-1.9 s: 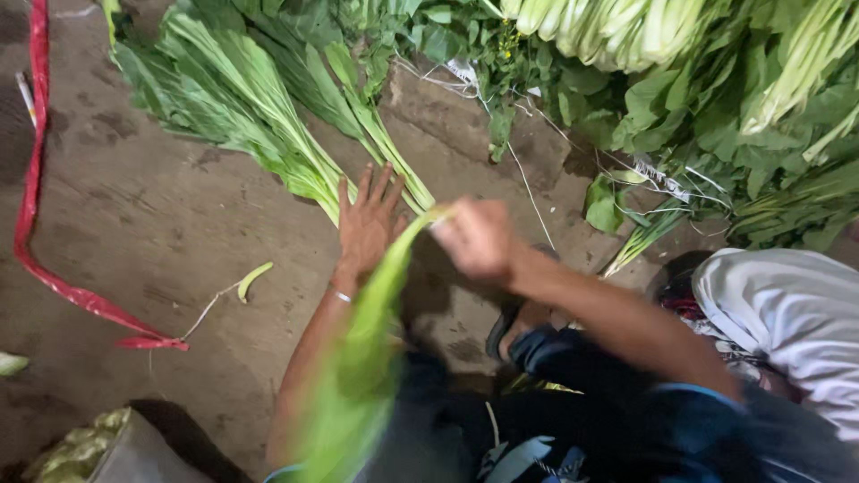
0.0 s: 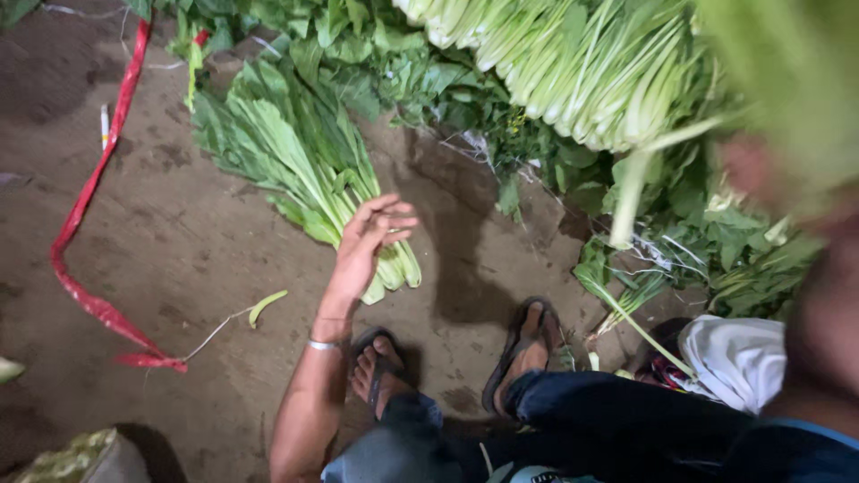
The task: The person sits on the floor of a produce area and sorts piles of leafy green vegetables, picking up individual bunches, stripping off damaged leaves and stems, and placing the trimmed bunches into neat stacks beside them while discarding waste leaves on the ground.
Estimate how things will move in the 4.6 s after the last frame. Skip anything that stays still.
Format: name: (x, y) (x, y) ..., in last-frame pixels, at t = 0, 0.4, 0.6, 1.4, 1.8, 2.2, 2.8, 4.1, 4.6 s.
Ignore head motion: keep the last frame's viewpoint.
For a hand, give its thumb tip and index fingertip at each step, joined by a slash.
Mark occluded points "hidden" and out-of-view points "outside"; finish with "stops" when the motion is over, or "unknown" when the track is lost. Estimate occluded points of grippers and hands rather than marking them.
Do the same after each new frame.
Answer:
bunch of leafy greens with pale stems: (315, 174) (334, 177) (342, 181) (328, 210) (317, 207) (328, 212) (343, 194) (404, 21) outside
thick-stemmed mustard green plant: (752, 87) (367, 166) (373, 183) (348, 219) (334, 212) hidden hidden hidden hidden
slim mustard green plant: hidden (438, 127) (441, 172) (448, 196) (450, 190) (395, 191) (366, 183) hidden hidden
left hand: (386, 220)/(394, 197) (377, 208)/(407, 202) (390, 228)/(412, 219) (342, 265)/(368, 259) (371, 259)/(353, 234) (359, 263)/(334, 253) (339, 227)/(341, 217) (398, 179)/(361, 138) outside
right hand: (665, 180)/(677, 132) (422, 262)/(386, 236) (427, 276)/(444, 203) (498, 350)/(484, 332) (443, 263)/(464, 240) (410, 260)/(415, 236) (350, 233)/(349, 217) (390, 160)/(392, 153) outside

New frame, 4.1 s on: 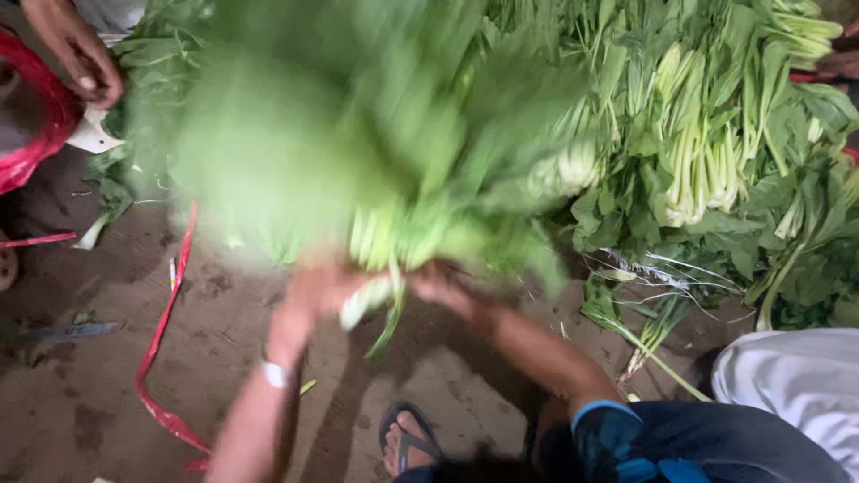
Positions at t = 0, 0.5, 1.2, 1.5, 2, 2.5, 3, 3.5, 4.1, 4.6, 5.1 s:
bunch of leafy greens with pale stems: (389, 148) (491, 29) hidden hidden hidden hidden hidden hidden hidden hidden hidden
bunch of thin-stemmed leafy greens: hidden hidden hidden (379, 75) (402, 64) (432, 67) (472, 142) (335, 291) (350, 304) (350, 300) (347, 294)
left hand: (387, 274)/(357, 247) (466, 17)/outside (324, 160)/(306, 154) (309, 100)/(281, 91) (357, 96)/(362, 99) (413, 99)/(398, 79) (467, 250)/(432, 204) (395, 363)/(363, 346) (407, 358)/(377, 341) (416, 346)/(381, 337) (440, 347)/(413, 335)
right hand: (388, 258)/(390, 252) (458, 10)/(429, 6) (427, 158)/(423, 153) (378, 128)/(381, 128) (428, 90)/(401, 108) (452, 69)/(429, 81) (492, 214)/(478, 181) (393, 330)/(397, 294) (370, 303)/(368, 300) (432, 331)/(429, 306) (394, 346)/(374, 317)

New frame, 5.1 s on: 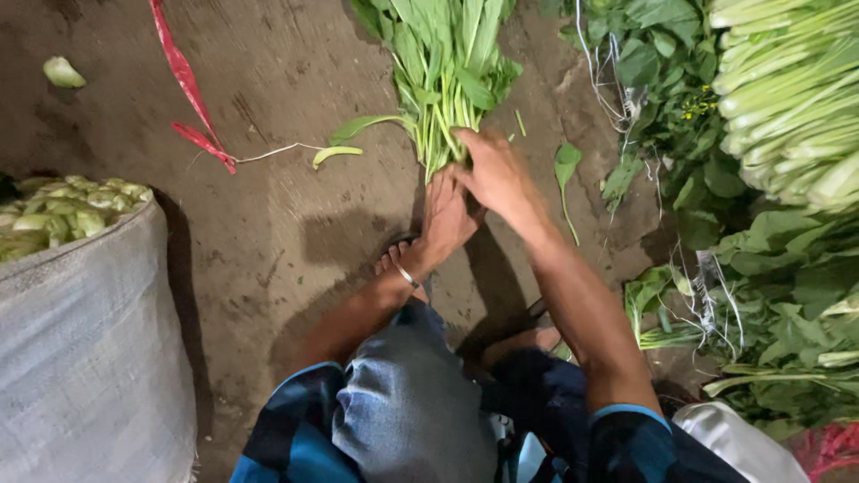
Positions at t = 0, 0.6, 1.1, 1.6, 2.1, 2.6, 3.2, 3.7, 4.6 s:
bunch of thin-stemmed leafy greens: (446, 74) (451, 90) (451, 98) (455, 112) (452, 113) (459, 87) (461, 116) (441, 123) (428, 132)
small leafy sprig: hidden hidden hidden hidden hidden hidden (561, 258) (613, 289) (613, 289)
left hand: (482, 202)/(469, 171) (469, 174)/(474, 152) (453, 165)/(464, 173) (474, 182)/(467, 192) (461, 184)/(464, 187) (483, 196)/(474, 198) (475, 200)/(468, 211) (428, 171)/(403, 159) (398, 177)/(396, 160)
right hand: (455, 170)/(457, 125) (485, 188)/(491, 162) (462, 188)/(470, 186) (546, 306)/(542, 298) (528, 140)/(524, 141) (429, 153)/(435, 128) (606, 314)/(608, 294) (448, 191)/(480, 159) (506, 184)/(506, 171)

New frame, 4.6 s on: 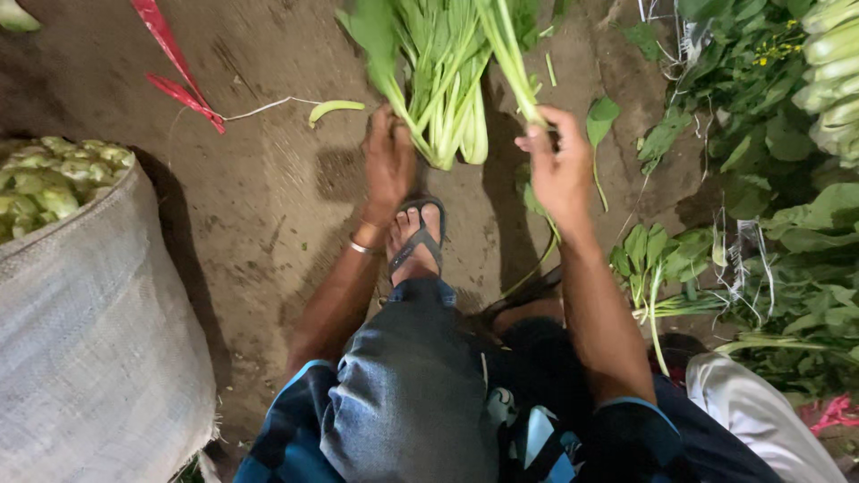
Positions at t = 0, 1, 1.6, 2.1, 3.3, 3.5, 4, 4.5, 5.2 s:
bunch of thin-stemmed leafy greens: (440, 67) (458, 51) (479, 46) (490, 49) (461, 61) (461, 61) (425, 54) (382, 51) (346, 51)
dark green leafy sprig: hidden hidden hidden hidden (556, 216) (563, 224) (563, 224) (563, 224) (593, 232)
left hand: (405, 123)/(403, 101) (495, 108)/(488, 96) (508, 143)/(474, 102) (526, 179)/(523, 126) (519, 239)/(509, 202) (469, 128)/(424, 68) (446, 94)/(426, 64) (380, 111)/(410, 90) (334, 96)/(383, 73)
right hand: (528, 132)/(529, 116) (498, 201)/(504, 192) (514, 88)/(528, 82) (534, 105)/(531, 96) (628, 128)/(661, 98) (543, 118)/(556, 95) (449, 104)/(451, 83) (367, 163)/(403, 98) (563, 254)/(579, 254)

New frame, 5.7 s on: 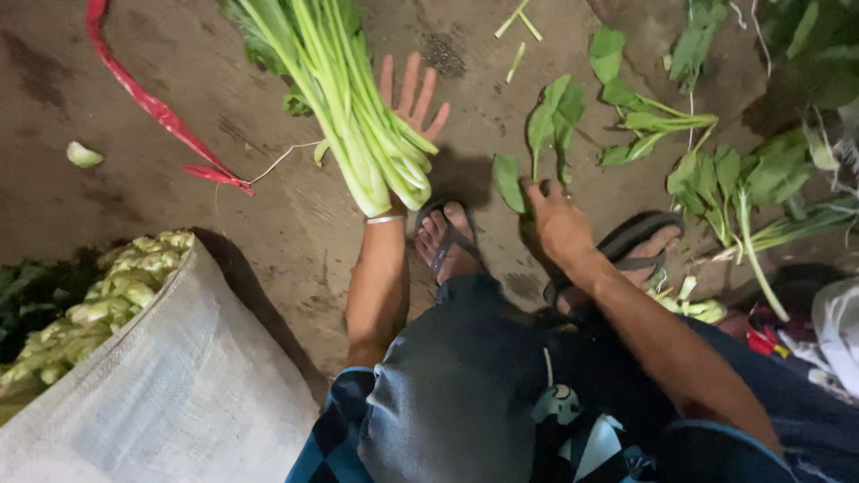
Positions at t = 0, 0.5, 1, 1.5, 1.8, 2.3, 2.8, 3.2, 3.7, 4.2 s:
bunch of thin-stemmed leafy greens: (336, 94) (327, 46) outside outside (311, 2) (296, 4) (309, 5) (327, 28) outside (399, 212)
loose green leaf with long stalk: (550, 121) (619, 130) stops
left hand: (354, 97)/(386, 54) (331, 87)/(399, 31) (320, 69)/(382, 14) (323, 60)/(385, 14) (317, 91)/(385, 46) (294, 106)/(373, 67) (313, 95)/(375, 52) (323, 86)/(400, 33) (420, 114)/(398, 76) (424, 123)/(411, 91)
right hand: (545, 215)/(537, 180) (434, 115)/(439, 97) (415, 73)/(418, 64) (444, 53)/(442, 45) (453, 107)/(445, 87) (408, 184)/(401, 145) (430, 164)/(431, 148) (514, 197)/(524, 177) (360, 109)/(361, 75) (412, 166)/(392, 120)

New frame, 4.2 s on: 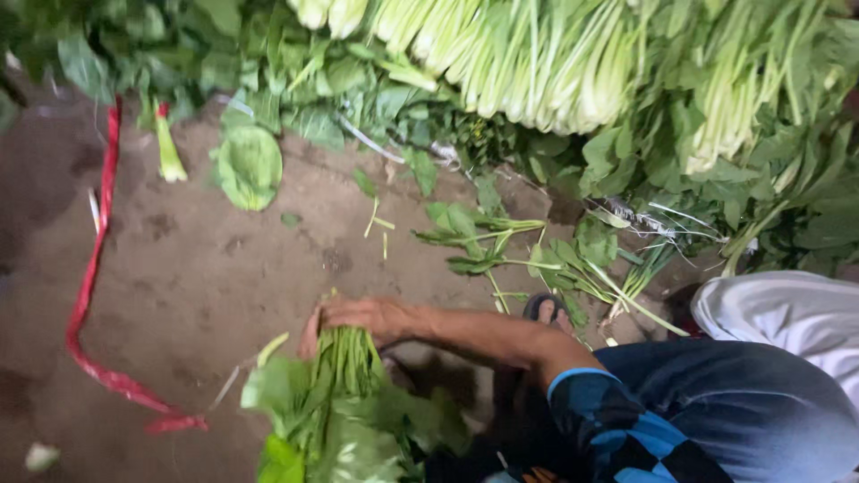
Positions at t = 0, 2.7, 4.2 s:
left hand: (350, 318)/(334, 299) (332, 106)/(296, 77) outside
right hand: (347, 354)/(319, 325) outside outside

